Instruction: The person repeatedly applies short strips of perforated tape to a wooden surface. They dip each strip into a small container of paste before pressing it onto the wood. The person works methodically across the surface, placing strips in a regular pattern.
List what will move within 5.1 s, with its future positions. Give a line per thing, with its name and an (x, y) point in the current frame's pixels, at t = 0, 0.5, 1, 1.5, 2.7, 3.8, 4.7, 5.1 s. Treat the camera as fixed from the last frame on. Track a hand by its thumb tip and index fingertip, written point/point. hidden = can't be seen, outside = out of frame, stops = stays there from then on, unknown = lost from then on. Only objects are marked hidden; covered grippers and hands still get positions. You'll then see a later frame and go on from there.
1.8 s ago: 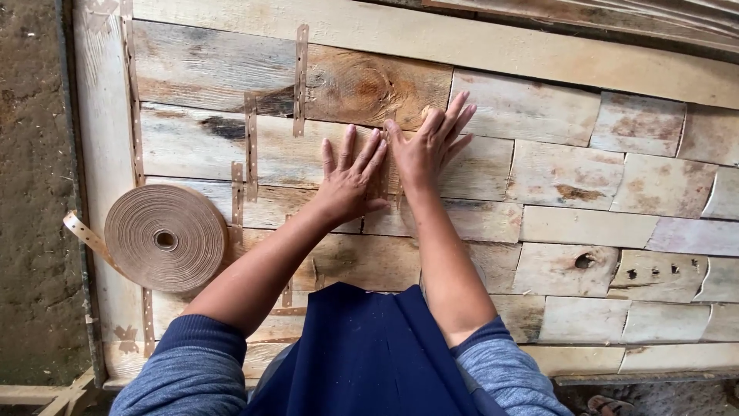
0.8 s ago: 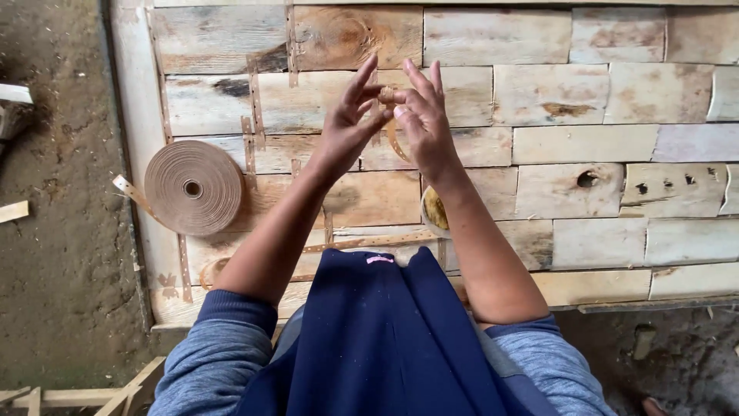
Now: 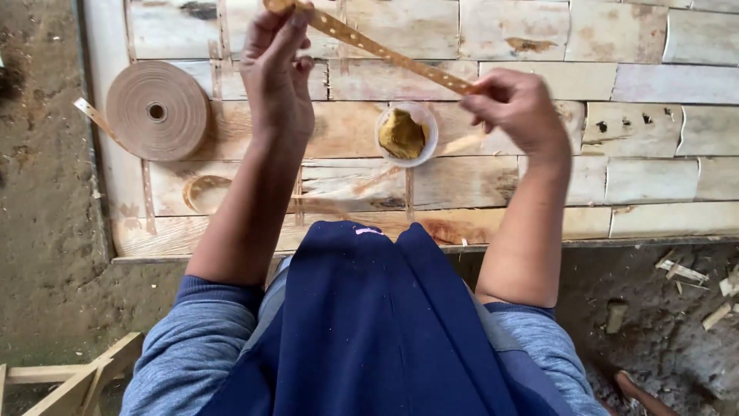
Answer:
long strip of brown perforated tape: (381, 52) (406, 130) (371, 106) (321, 78) (330, 110) (325, 103) (327, 111) (327, 115)
left hand: (305, 18)/(290, 10) (379, 120)/(374, 119) (349, 80)/(351, 81) (315, 35)/outside (328, 56)/(324, 48) (321, 55)/outside (328, 74)/(331, 54) (332, 82)/(333, 56)
right hand: (466, 102)/(466, 100) (435, 133)/(435, 111) (378, 157)/(399, 124) (355, 117)/(375, 50) (326, 129)/(319, 141) (324, 124)/(318, 137) (321, 125)/(313, 137) (320, 126)/(311, 138)

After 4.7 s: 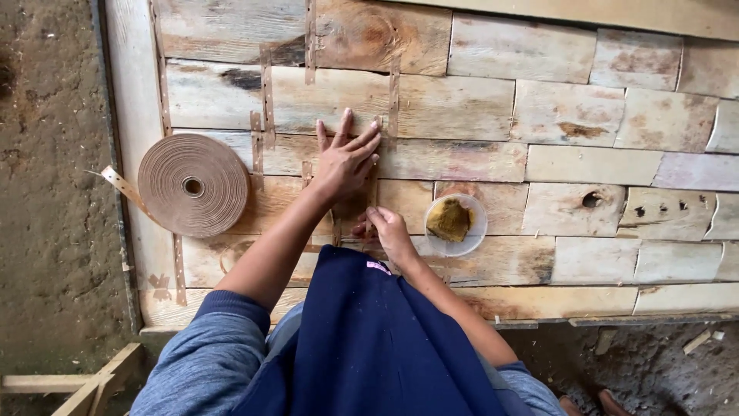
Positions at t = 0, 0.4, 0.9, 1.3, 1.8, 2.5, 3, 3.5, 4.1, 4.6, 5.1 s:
long strip of brown perforated tape: (373, 194) (372, 197) (372, 204) (372, 212) (342, 225) (413, 202) (415, 197) (431, 195) (471, 232) (496, 211) (479, 212)
left hand: (377, 156)/(382, 136) (379, 160)/(383, 136) (379, 184)/(382, 137) (378, 199)/(382, 137) (379, 198)/(382, 137) (423, 146)/(421, 110) (426, 95)/(409, 58) (429, 192)/(428, 133) (419, 259)/(425, 261) (434, 251)/(430, 268) (438, 237)/(431, 256)
right hand: (366, 208)/(356, 219) (365, 210)/(355, 221) (365, 208)/(356, 220) (368, 207)/(358, 218) (341, 224)/(342, 236) (433, 182)/(426, 178) (428, 182)/(423, 177) (441, 190)/(445, 173) (554, 219)/(553, 196) (577, 171)/(581, 165) (429, 257)/(435, 221)

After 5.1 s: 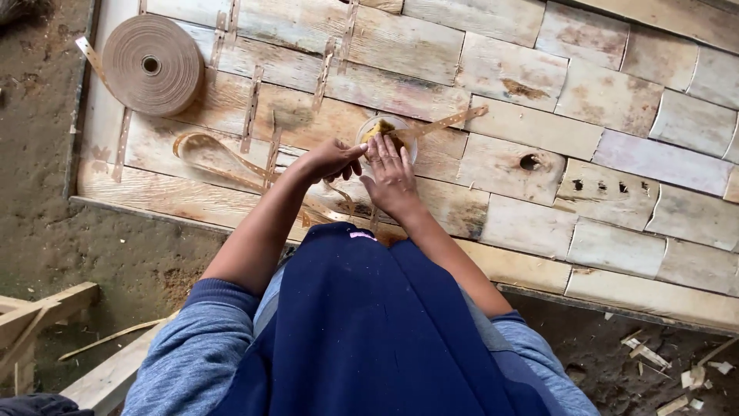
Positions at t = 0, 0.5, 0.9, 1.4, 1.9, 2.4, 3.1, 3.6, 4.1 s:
long strip of brown perforated tape: (410, 134) (409, 125) (339, 143) (391, 97) (440, 56) (409, 29) (404, 44) (397, 41) (397, 40)
left hand: (365, 147)/(359, 170) (360, 149)/(352, 174) (309, 137)/(314, 177) (389, 114)/(416, 112) (413, 13)/(448, 45) outside outside outside outside
right hand: (360, 175)/(370, 140) (370, 173)/(366, 140) (367, 174)/(369, 140) (445, 102)/(420, 122) (450, 22)/(441, 31) (412, 41)/(409, 52) (401, 44)/(401, 52) (393, 44)/(391, 52) (392, 47)/(391, 54)

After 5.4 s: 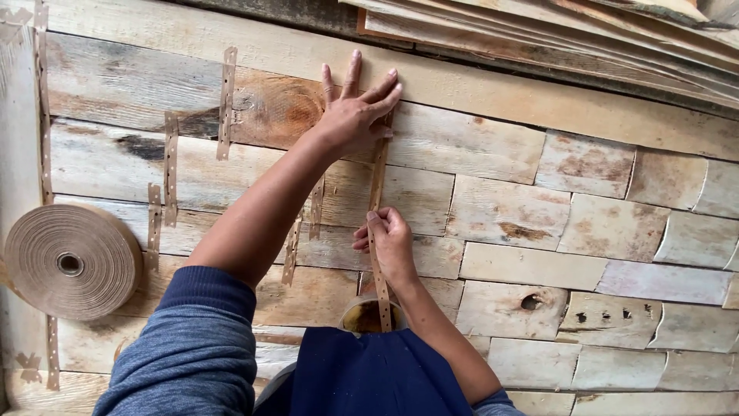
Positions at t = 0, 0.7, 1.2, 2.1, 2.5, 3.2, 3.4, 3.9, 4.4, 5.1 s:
long strip of brown perforated tape: (374, 208) (374, 214) (372, 225) (374, 278) (373, 265) (391, 276) (409, 283) (435, 335) (458, 399) (398, 366)
left hand: (389, 136)/(403, 84) (390, 153)/(402, 109) (383, 165)/(398, 130) (382, 183)/(398, 129) (386, 182)/(398, 119) (392, 191)/(401, 101) (380, 183)/(398, 116) (416, 350)/(441, 317) outside/(385, 389) (341, 406)/outside
right hand: (371, 212)/(370, 221) (371, 212)/(370, 221) (371, 210)/(369, 216) (357, 219)/(354, 220) (358, 224)/(356, 228) (389, 232)/(386, 239) (428, 232)/(415, 233) (451, 350)/(454, 324) outside/(555, 391) (554, 256)/(612, 239)

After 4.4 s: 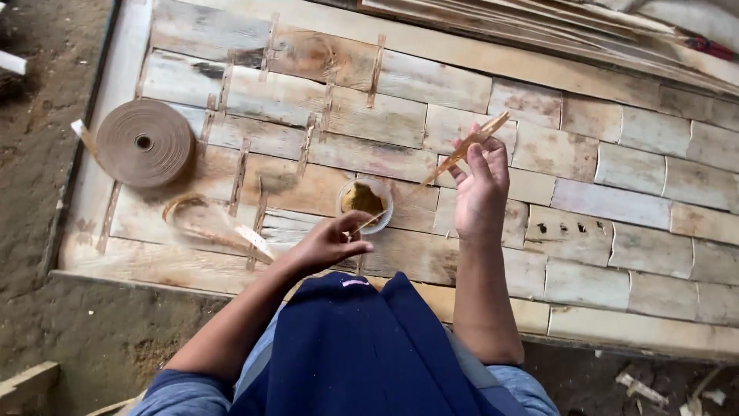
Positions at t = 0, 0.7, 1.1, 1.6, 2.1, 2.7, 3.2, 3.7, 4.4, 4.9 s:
long strip of brown perforated tape: (421, 185) (382, 199) (385, 175) (383, 178) (307, 219) (366, 191) (447, 185) (427, 165) (421, 165) (418, 166)
left hand: (371, 250)/(372, 220) (337, 236)/(342, 255) (347, 220)/(348, 236) (345, 221)/(347, 241) (269, 241)/(300, 274) (369, 212)/(384, 184) (427, 167)/(437, 154) (427, 102)/(428, 100) (427, 105)/(426, 99) (424, 106)/(421, 93)
right hand: (473, 144)/(477, 138) (500, 144)/(536, 121) (355, 243)/(346, 208) (365, 232)/(348, 202) (369, 238)/(351, 201) (417, 177)/(399, 186) (464, 208)/(463, 198) (432, 207)/(431, 207) (420, 203)/(420, 204) (417, 201)/(418, 203)

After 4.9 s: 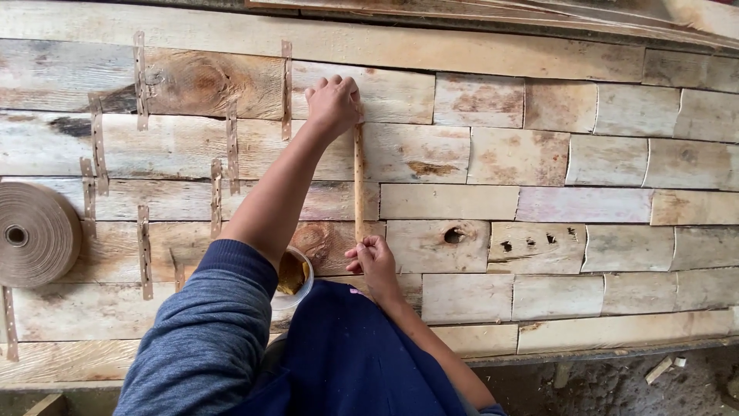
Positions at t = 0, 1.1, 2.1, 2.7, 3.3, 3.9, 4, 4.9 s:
long strip of brown perforated tape: (359, 196) (359, 210) (359, 216) (350, 224) (325, 231) (365, 225) (367, 227) (403, 257)
left hand: (359, 116)/(353, 101) (364, 149)/(367, 119) (364, 183)/(372, 146) (362, 195)/(371, 146) (360, 196)/(370, 140) (366, 199)/(369, 120) (364, 198)/(364, 127) (343, 210)/(330, 175)
right hand: (360, 243)/(363, 242) (357, 244)/(357, 245) (356, 244)/(357, 246) (341, 242)/(341, 245) (337, 245)/(337, 244) (363, 248)/(361, 248) (367, 245)/(366, 246) (402, 263)/(405, 257)

